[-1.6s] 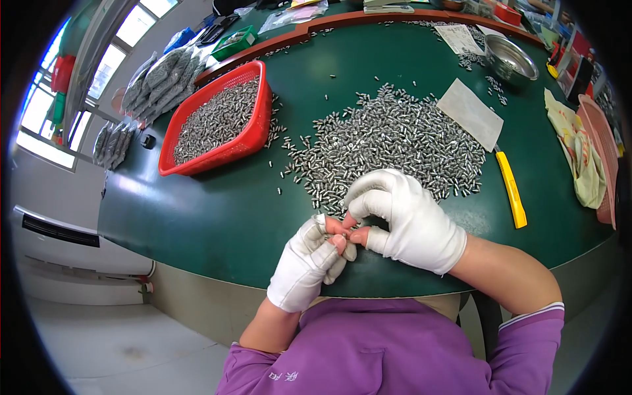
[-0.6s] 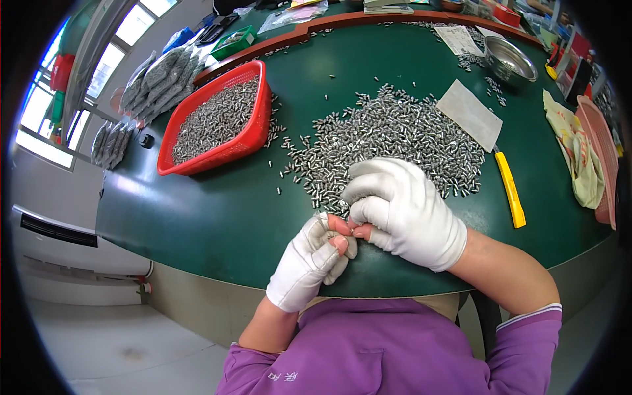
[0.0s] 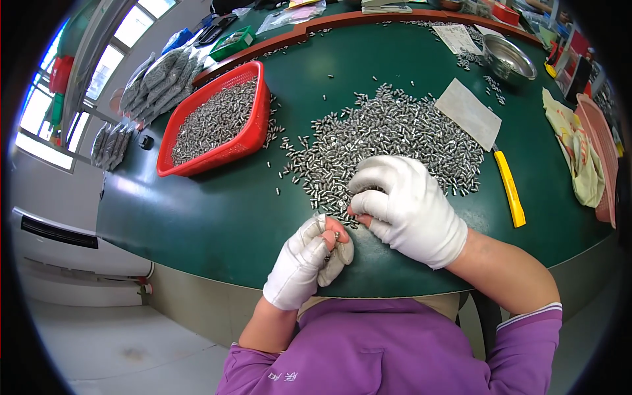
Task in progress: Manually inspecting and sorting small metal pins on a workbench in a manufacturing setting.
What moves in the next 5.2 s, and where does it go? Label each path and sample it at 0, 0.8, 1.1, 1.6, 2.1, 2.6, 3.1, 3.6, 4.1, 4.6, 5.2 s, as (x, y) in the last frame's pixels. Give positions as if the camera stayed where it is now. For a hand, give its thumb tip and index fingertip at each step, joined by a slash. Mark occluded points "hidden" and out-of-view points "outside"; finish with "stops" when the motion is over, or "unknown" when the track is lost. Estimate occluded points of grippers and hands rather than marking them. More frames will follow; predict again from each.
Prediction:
yellow utility knife: (510, 186) (510, 186) (510, 186) (510, 186) (510, 186) (510, 186) (510, 186) (510, 186) (508, 181) (517, 208) (380, 281)
handful of small metal pins: (335, 237) (329, 242) (339, 234) (340, 235) (328, 234) (328, 232) (204, 116) hidden hidden hidden hidden
left hand: (330, 227)/(340, 239) (344, 235)/(347, 232) (335, 233)/(339, 233) (328, 232)/(336, 228) (322, 230)/(330, 230) (321, 227)/(331, 226) (194, 103)/(202, 104) (282, 209)/(278, 206) (341, 258)/(336, 252) (336, 259)/(335, 256) (334, 267)/(329, 265)
right hand: (364, 219)/(360, 210) (356, 235)/(356, 220) (359, 232)/(359, 216) (356, 234)/(354, 220) (367, 220)/(365, 213) (370, 216)/(369, 207) (371, 215)/(371, 206) (372, 218)/(374, 207) (509, 197)/(522, 165) (520, 234)/(521, 215) (407, 316)/(388, 279)

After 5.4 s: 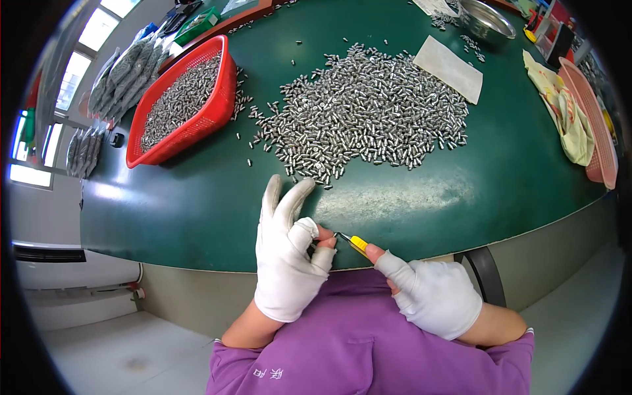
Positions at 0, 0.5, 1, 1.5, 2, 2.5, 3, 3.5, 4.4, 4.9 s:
yellow utility knife: (363, 247) (363, 246) (407, 202) (230, 262) (524, 125) (522, 133) (522, 133) (481, 177) (379, 260) (359, 251)
small metal pin: (335, 235) (335, 236) (251, 230) outside (301, 213) (314, 198) hidden hidden hidden hidden
small metal pin: hidden hidden hidden hidden hidden hidden (350, 191) (329, 215) (333, 235) (332, 238)
left hand: (319, 239)/(312, 238) (321, 238)/(312, 237) (253, 236)/(243, 231) (237, 394)/(216, 388) (299, 215)/(293, 199) (307, 200)/(311, 190) (334, 201)/(332, 195) (328, 217)/(323, 211) (327, 243)/(323, 239) (327, 246)/(321, 244)
right hand: (399, 282)/(372, 244) (402, 282)/(371, 243) (401, 247)/(407, 174) (265, 285)/(235, 230) (524, 147)/(527, 115) (393, 169)/(391, 160) (364, 191)/(362, 177) (465, 123)/(466, 88) (402, 291)/(387, 239) (389, 292)/(365, 243)

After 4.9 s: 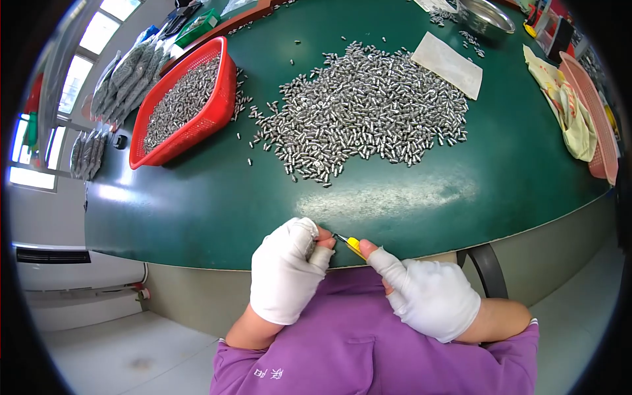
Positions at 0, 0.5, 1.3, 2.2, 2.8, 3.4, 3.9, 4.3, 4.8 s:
yellow utility knife: (358, 249) (357, 246) (508, 143) stops
small metal pin: (333, 236) (334, 238) (284, 221) (261, 211) hidden hidden hidden hidden hidden
left hand: (327, 244)/(322, 242) (331, 248)/(319, 244) (280, 223)/(281, 218) (247, 215)/(261, 207) (316, 207)/(320, 201) (296, 202)/(304, 203) (304, 206)/(307, 196) (305, 204)/(306, 201) (310, 204)/(307, 201)
right hand: (390, 290)/(365, 241) (398, 288)/(365, 239) (479, 169)/(477, 133) (342, 177)/(340, 173) (326, 207)/(322, 190) (339, 183)/(330, 176) (331, 194)/(327, 183) (324, 202)/(319, 187) (329, 203)/(323, 190)

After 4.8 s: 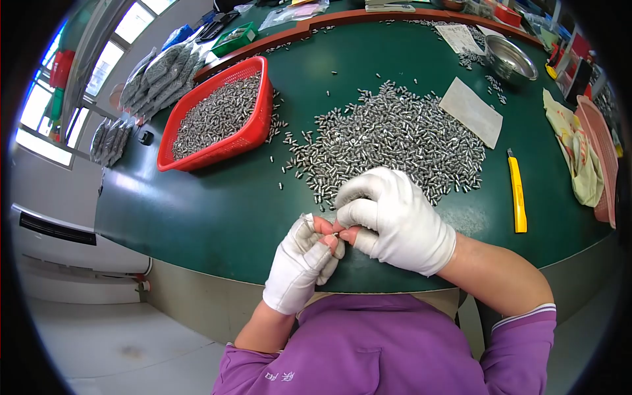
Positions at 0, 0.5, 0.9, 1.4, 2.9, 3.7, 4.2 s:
yellow utility knife: (517, 192) (517, 192) (517, 192) (518, 186) (361, 274) stops
small metal pin: hidden (337, 236) (336, 236) (342, 249) (340, 261) stops
left hand: (333, 234)/(330, 230) (332, 234)/(330, 230) (334, 236)/(329, 232) (334, 252)/(330, 250) (334, 266)/(329, 266) stops
right hand: (350, 235)/(347, 224) (347, 236)/(344, 227) (359, 208)/(361, 199) (511, 198)/(530, 174) (388, 312)/(369, 267) stops

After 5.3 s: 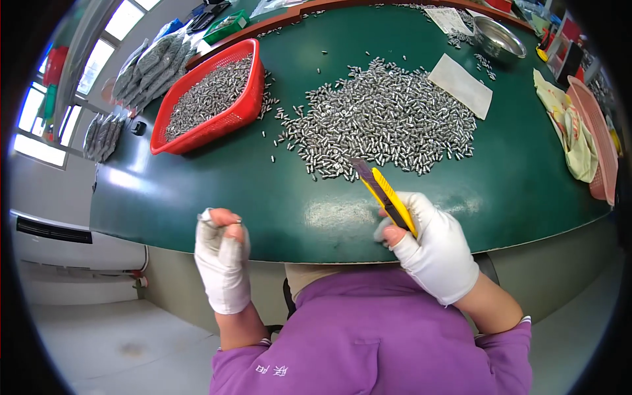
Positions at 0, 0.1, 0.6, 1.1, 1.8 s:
yellow utility knife: (387, 200) (369, 201) (266, 209) (530, 128) (529, 141)
small metal pin: (239, 222) (197, 228) (215, 316) (279, 180) hidden
left hand: (238, 224)/(232, 219) (191, 235)/(193, 223) (211, 325)/(207, 302) (273, 182)/(281, 182) (310, 124)/(307, 116)
right hand: (383, 231)/(389, 205) (363, 230)/(367, 207) (269, 233)/(262, 206) (528, 143)/(533, 127) (357, 165)/(362, 152)

